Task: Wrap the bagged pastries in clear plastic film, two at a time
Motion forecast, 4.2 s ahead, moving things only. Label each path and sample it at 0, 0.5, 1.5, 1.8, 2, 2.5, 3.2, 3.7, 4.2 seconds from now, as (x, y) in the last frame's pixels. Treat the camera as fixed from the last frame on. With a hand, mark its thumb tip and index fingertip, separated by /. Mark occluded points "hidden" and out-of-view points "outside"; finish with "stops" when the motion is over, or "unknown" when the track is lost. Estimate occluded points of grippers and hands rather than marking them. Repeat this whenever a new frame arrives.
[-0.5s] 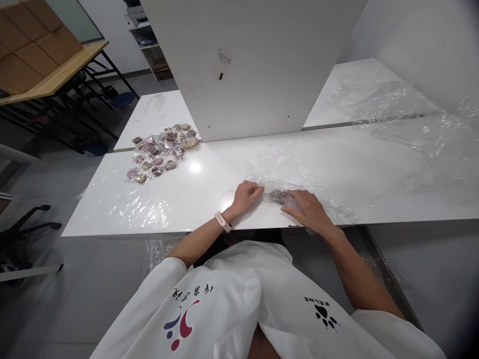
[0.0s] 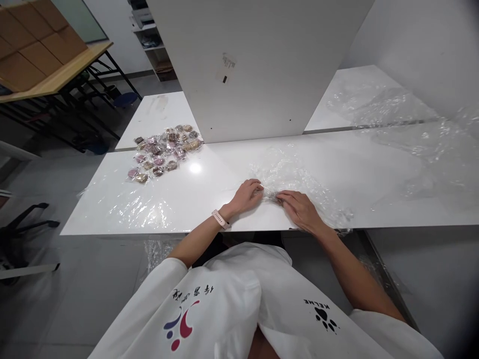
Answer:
clear plastic film sheet: (290, 183) (284, 189) (278, 190) (284, 189) (278, 184) (274, 200) (267, 210) (289, 188) hidden
dark brown bagged pastry: (278, 196) (274, 201) (272, 194) (271, 188) (271, 182) hidden hidden hidden hidden
left hand: (260, 196)/(263, 192) (260, 189)/(253, 190) (260, 195)/(271, 183) (258, 190)/(266, 179) (261, 185)/(270, 174) (272, 205)/(277, 190) (275, 211)/(269, 198) (257, 208)/(254, 191) (238, 212)/(237, 198)
right hand: (286, 204)/(277, 196) (279, 195)/(279, 196) (283, 190)/(282, 184) (292, 201)/(295, 190) (290, 191)/(284, 187) (275, 201)/(273, 191) (263, 217)/(265, 194) (286, 190)/(283, 191) (316, 114)/(314, 116)

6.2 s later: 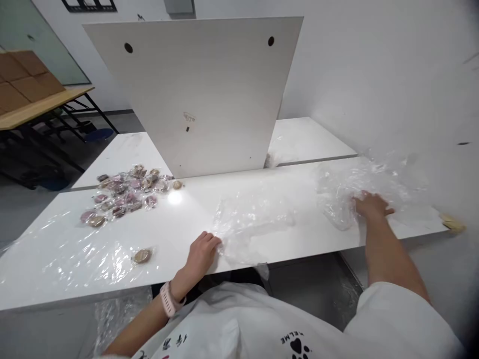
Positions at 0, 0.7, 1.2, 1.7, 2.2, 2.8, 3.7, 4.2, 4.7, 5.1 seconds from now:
clear plastic film sheet: (253, 225) (213, 240) (234, 212) (234, 212) (213, 237) (208, 240) (219, 225) (208, 224) (200, 228) (201, 228)
tan round bagged pastry: (142, 256) (142, 256) hidden hidden hidden (174, 249) (176, 240) (148, 238) (170, 243) (189, 247)
purple round bagged pastry: hidden (147, 204) (147, 204) (152, 202) (166, 215) (186, 234) (187, 233) (160, 232) (186, 234) (208, 236)
left hand: (210, 245)/(219, 246) (173, 250)/(177, 240) (150, 243)/(155, 238) (154, 208)/(158, 202) (157, 203)/(157, 199) (187, 233)/(185, 229) (189, 234)/(185, 231) (161, 231)/(157, 229) (215, 250)/(219, 229) (181, 281)/(184, 247)
right hand: (352, 187)/(354, 185) (205, 256)/(200, 249) (199, 252)/(195, 243) (248, 250)/(247, 244) (247, 216)/(250, 211) (241, 200)/(224, 202) (255, 205)/(257, 204) (216, 242)/(214, 226) (225, 238)/(225, 224) (238, 266)/(235, 267)

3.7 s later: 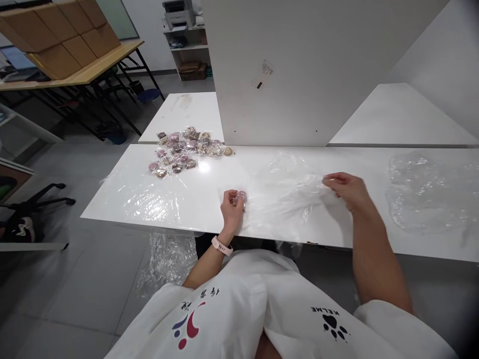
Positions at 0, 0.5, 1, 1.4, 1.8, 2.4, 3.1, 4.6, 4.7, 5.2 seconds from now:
clear plastic film sheet: (283, 195) (269, 192) (264, 193) (266, 194) (264, 190) stops
tan round bagged pastry: (234, 200) (209, 193) (229, 202) (247, 209) (247, 209) (251, 211) (244, 209) (246, 197) (249, 198) (246, 190)
purple round bagged pastry: (242, 196) (216, 190) (241, 197) (263, 203) (263, 203) (263, 203) (262, 207) (263, 200) (264, 201) (266, 194)
left hand: (243, 198)/(238, 194) (217, 190)/(213, 187) (266, 218)/(272, 200) (234, 236)/(237, 208) (227, 210)/(229, 213) (257, 219)/(258, 204) (242, 206)/(244, 205) (231, 194)/(239, 186) (241, 203)/(249, 194) (239, 184)/(242, 180)
right hand: (317, 183)/(317, 183) (268, 211)/(265, 196) (282, 209)/(281, 196) (292, 238)/(288, 238) (296, 198)/(295, 202) (285, 183)/(284, 189) (264, 210)/(254, 201) (268, 195)/(269, 195) (266, 203)/(265, 196) (274, 188)/(271, 187)

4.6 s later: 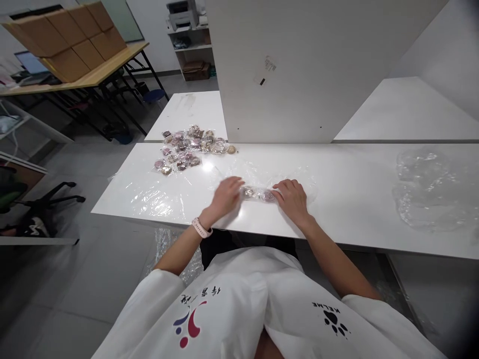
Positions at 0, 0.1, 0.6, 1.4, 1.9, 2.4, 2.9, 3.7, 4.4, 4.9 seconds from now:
clear plastic film sheet: (262, 185) (262, 185) (263, 187) (274, 186) (279, 190) (291, 219) (256, 202) (283, 217) hidden hidden
tan round bagged pastry: (249, 192) (253, 194) (249, 186) (261, 180) (271, 185) hidden hidden hidden hidden hidden
purple round bagged pastry: (266, 195) (267, 197) (269, 190) (272, 190) (281, 192) hidden hidden hidden hidden hidden
left hand: (234, 190)/(243, 182) (245, 199)/(253, 190) (243, 180)/(246, 177) (264, 177)/(264, 177) (267, 184)/(273, 185) (287, 213)/(282, 223) (244, 185)/(252, 195) (281, 210)/(283, 223) (243, 206)/(247, 204) (243, 206)/(247, 204)
right hand: (272, 191)/(273, 191) (269, 198)/(268, 192) (277, 184)/(275, 184) (272, 190)/(273, 188) (297, 190)/(290, 195) unknown

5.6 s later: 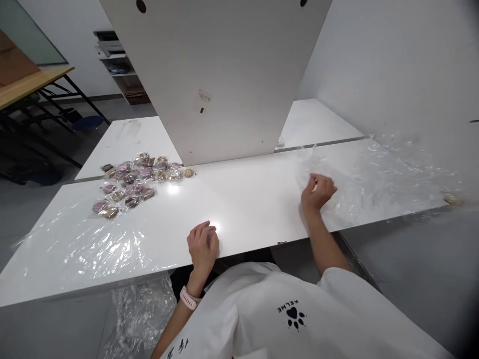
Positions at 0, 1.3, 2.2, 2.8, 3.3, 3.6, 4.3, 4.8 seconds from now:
clear plastic film sheet: (359, 184) (241, 200) (231, 172) (237, 213) (233, 216) stops
tan round bagged pastry: (189, 173) (189, 173) (189, 173) (189, 173) (189, 173) (196, 177) (199, 182) (199, 182)
left hand: (213, 232)/(215, 229) (198, 229)/(197, 232) (135, 235)/(151, 217) (172, 260)/(170, 249) (187, 186)/(177, 170) (187, 181)/(185, 174) (233, 224)/(238, 210) (198, 290)/(196, 295)
right hand: (312, 179)/(307, 177) (280, 191)/(285, 190) (310, 165)/(313, 147) (283, 191)/(280, 181) (227, 212)/(224, 200) (228, 210)/(224, 199) (241, 194)/(235, 188) (272, 247)/(271, 253)

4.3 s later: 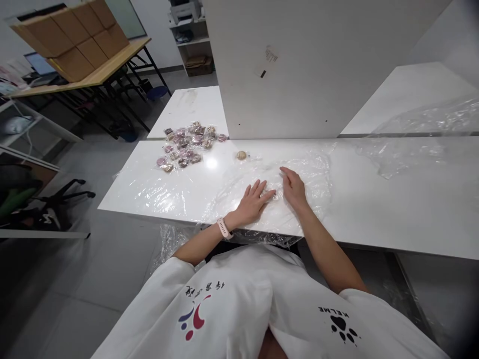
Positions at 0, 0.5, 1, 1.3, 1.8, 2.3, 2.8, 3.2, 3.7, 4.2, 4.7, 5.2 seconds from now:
clear plastic film sheet: (269, 197) (266, 197) (267, 202) (267, 199) (268, 190) (277, 182) (275, 180) (273, 192) (273, 189) (269, 185) (280, 185) (277, 188)
golden round bagged pastry: hidden (259, 193) (259, 193) (259, 193) (259, 193) (261, 191) (257, 188) (260, 201) (261, 191) (258, 189) (269, 182) (265, 179)
pale brown bagged pastry: hidden (269, 199) (269, 199) (269, 199) (269, 199) (269, 199) (269, 190) (277, 203) (274, 193) (273, 193) (279, 190) (273, 186)
left hand: (268, 202)/(277, 191) (225, 247)/(222, 250) (217, 238)/(218, 241) (212, 233)/(216, 235) (212, 208)/(216, 213) (257, 205)/(266, 181) (249, 187)/(253, 184) (252, 199)/(254, 194) (258, 186)/(246, 193) (250, 197)/(248, 184) (267, 184)/(271, 183) (267, 180)/(263, 183)
right hand: (283, 175)/(277, 169) (306, 236)/(303, 242) (291, 244)/(284, 244) (296, 234)/(289, 237) (307, 208)/(301, 211) (302, 197)/(303, 185) (276, 195)/(271, 187) (278, 202)/(279, 197) (280, 190)/(282, 201) (273, 198)/(268, 191) (276, 195)/(277, 187) (292, 200)/(276, 198)

